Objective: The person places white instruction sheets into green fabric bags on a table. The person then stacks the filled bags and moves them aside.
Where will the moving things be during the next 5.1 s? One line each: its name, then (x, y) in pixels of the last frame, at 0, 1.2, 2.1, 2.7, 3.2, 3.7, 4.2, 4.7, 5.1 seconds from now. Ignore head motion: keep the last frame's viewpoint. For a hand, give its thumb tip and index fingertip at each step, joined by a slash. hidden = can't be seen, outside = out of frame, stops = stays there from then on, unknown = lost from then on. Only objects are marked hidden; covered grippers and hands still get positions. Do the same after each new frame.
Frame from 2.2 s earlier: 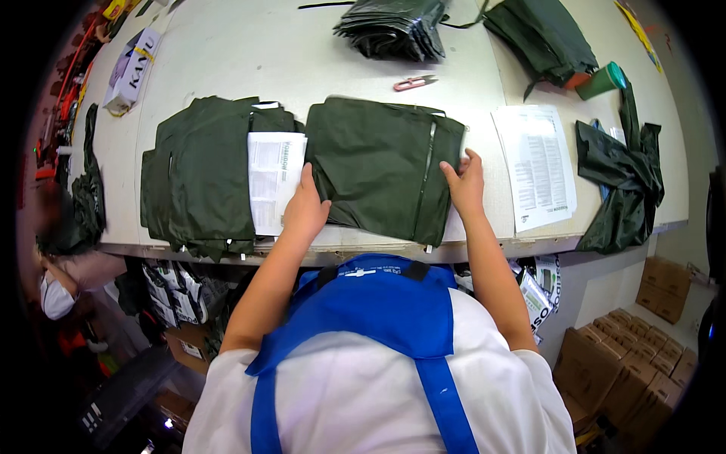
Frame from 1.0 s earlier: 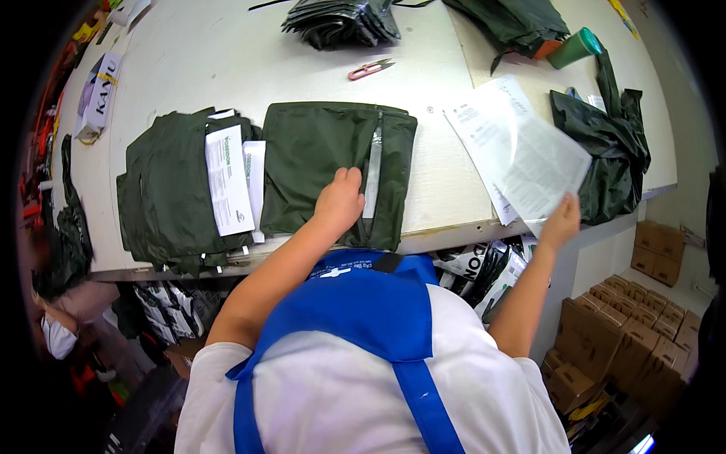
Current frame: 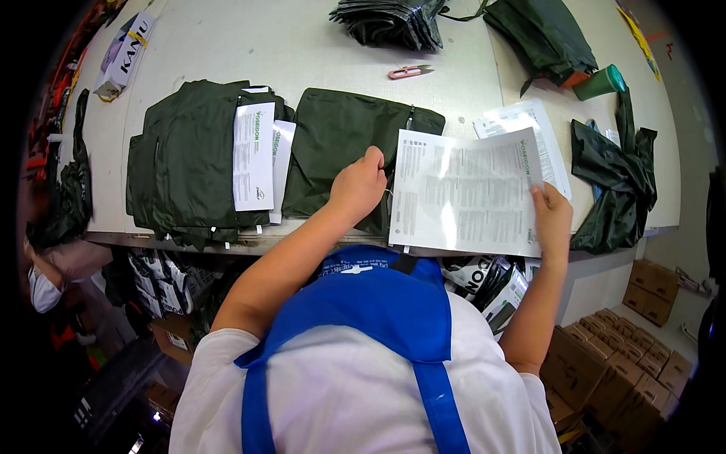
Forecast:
green fabric zip bag: (354, 153) (342, 149) (341, 114) stops
white instruction sheet: (467, 192) (413, 170) (412, 142) stops
stack of green fabric pieces with clear plastic: (389, 20) (389, 20) outside outside outside outside (330, 0) stops
left hand: (380, 172)/(375, 164) (395, 154)/(391, 140) (395, 30)/(419, 18) outside (322, 51)/(316, 46) (368, 34)/outside (281, 21)/(243, 12) (300, 33)/(281, 33) (389, 38)/outside
right hand: (535, 189)/(537, 184) (434, 171)/(448, 167) (452, 17)/(444, 29) outside (354, 18)/outside (396, 25)/(419, 4) (383, 14)/(418, 7) (408, 30)/(423, 20) (403, 36)/(425, 16)

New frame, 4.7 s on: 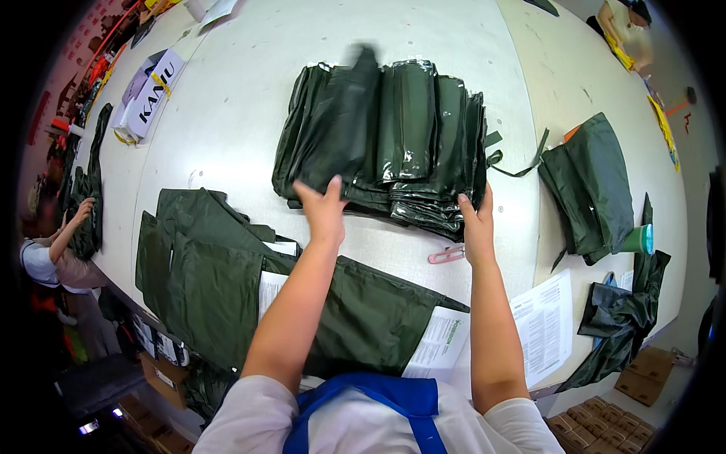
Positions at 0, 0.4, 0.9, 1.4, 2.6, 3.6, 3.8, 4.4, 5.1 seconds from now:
stack of green fabric pieces with clear plastic: (382, 145) (381, 144) (390, 145) (392, 146) (385, 146) (393, 153) (393, 159) (386, 160) (386, 160)
green fabric piece with clear plastic window: hidden hidden hidden hidden (397, 139) (405, 127) (408, 139) (403, 167) (432, 150)
left hand: (338, 179)/(316, 168) (438, 207)/(441, 142) (356, 185)/(301, 156) (411, 185)/(398, 174) (324, 164)/(313, 135) (361, 173)/(368, 161) (374, 174)/(387, 147) (359, 146)/(351, 103) (400, 140)/(390, 90)
right hand: (461, 197)/(478, 177) (453, 203)/(481, 175) (459, 203)/(481, 180) (485, 185)/(492, 171) (401, 206)/(433, 162) (452, 194)/(445, 193) (478, 200)/(529, 189) (467, 142)/(468, 139) (497, 142)/(510, 118)

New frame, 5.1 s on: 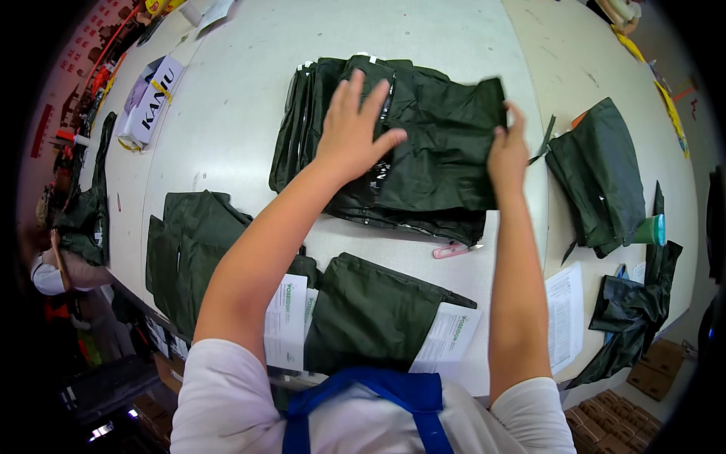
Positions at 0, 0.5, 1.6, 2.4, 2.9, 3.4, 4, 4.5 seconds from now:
green fabric zip bag: (374, 316) (374, 316) (374, 316) (374, 316) (374, 316) (384, 325) (329, 345) (221, 307)
white instruction sheet: (446, 339) (446, 339) (446, 339) (446, 339) (446, 339) (441, 346) (419, 413) (251, 338)
stack of green fabric pieces with clear plastic: (374, 150) (374, 150) (379, 148) (413, 119) (442, 105) (446, 98) stops
pile of green bags with white sheets: (195, 255) (195, 255) (195, 255) (195, 255) (195, 255) (195, 255) (195, 255) (208, 291)
green fabric piece with clear plastic window: (431, 142) (441, 31) (412, 135) (418, 83) hidden hidden hidden hidden
left hand: (396, 133)/(382, 82) outside (392, 155)/(392, 120) (429, 168)/(400, 171) (447, 214)/(424, 186) (332, 350)/(312, 322) (288, 362)/(264, 331) (210, 336)/(211, 329)

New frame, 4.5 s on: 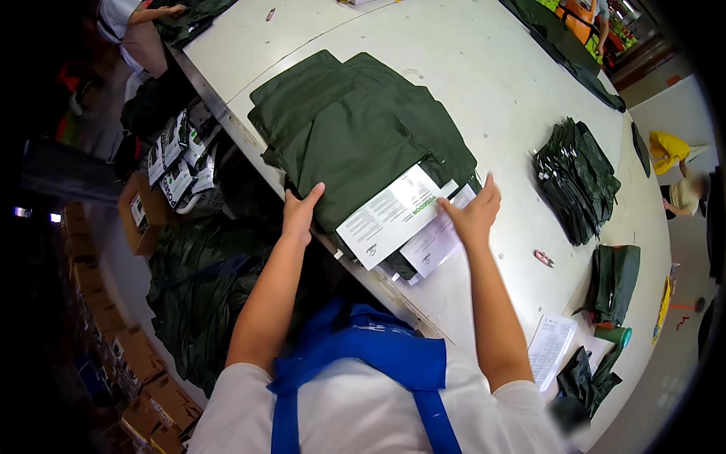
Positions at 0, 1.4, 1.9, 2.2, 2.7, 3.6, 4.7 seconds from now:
green fabric zip bag: (363, 170) (428, 144) (432, 128) stops
white instruction sheet: (389, 216) (418, 192) (420, 180) stops
pile of green bags with white sheets: (361, 148) (428, 150) (429, 140) stops
left hand: (322, 184)/(305, 181) (384, 155)/(368, 123) (423, 203)/(439, 176) unknown
right hand: (440, 197)/(482, 173) (488, 202)/(498, 199) (590, 306)/(585, 324) (608, 307)/(602, 314) (623, 327)/(622, 324) (489, 153)/(501, 136) (416, 128)/(438, 115)

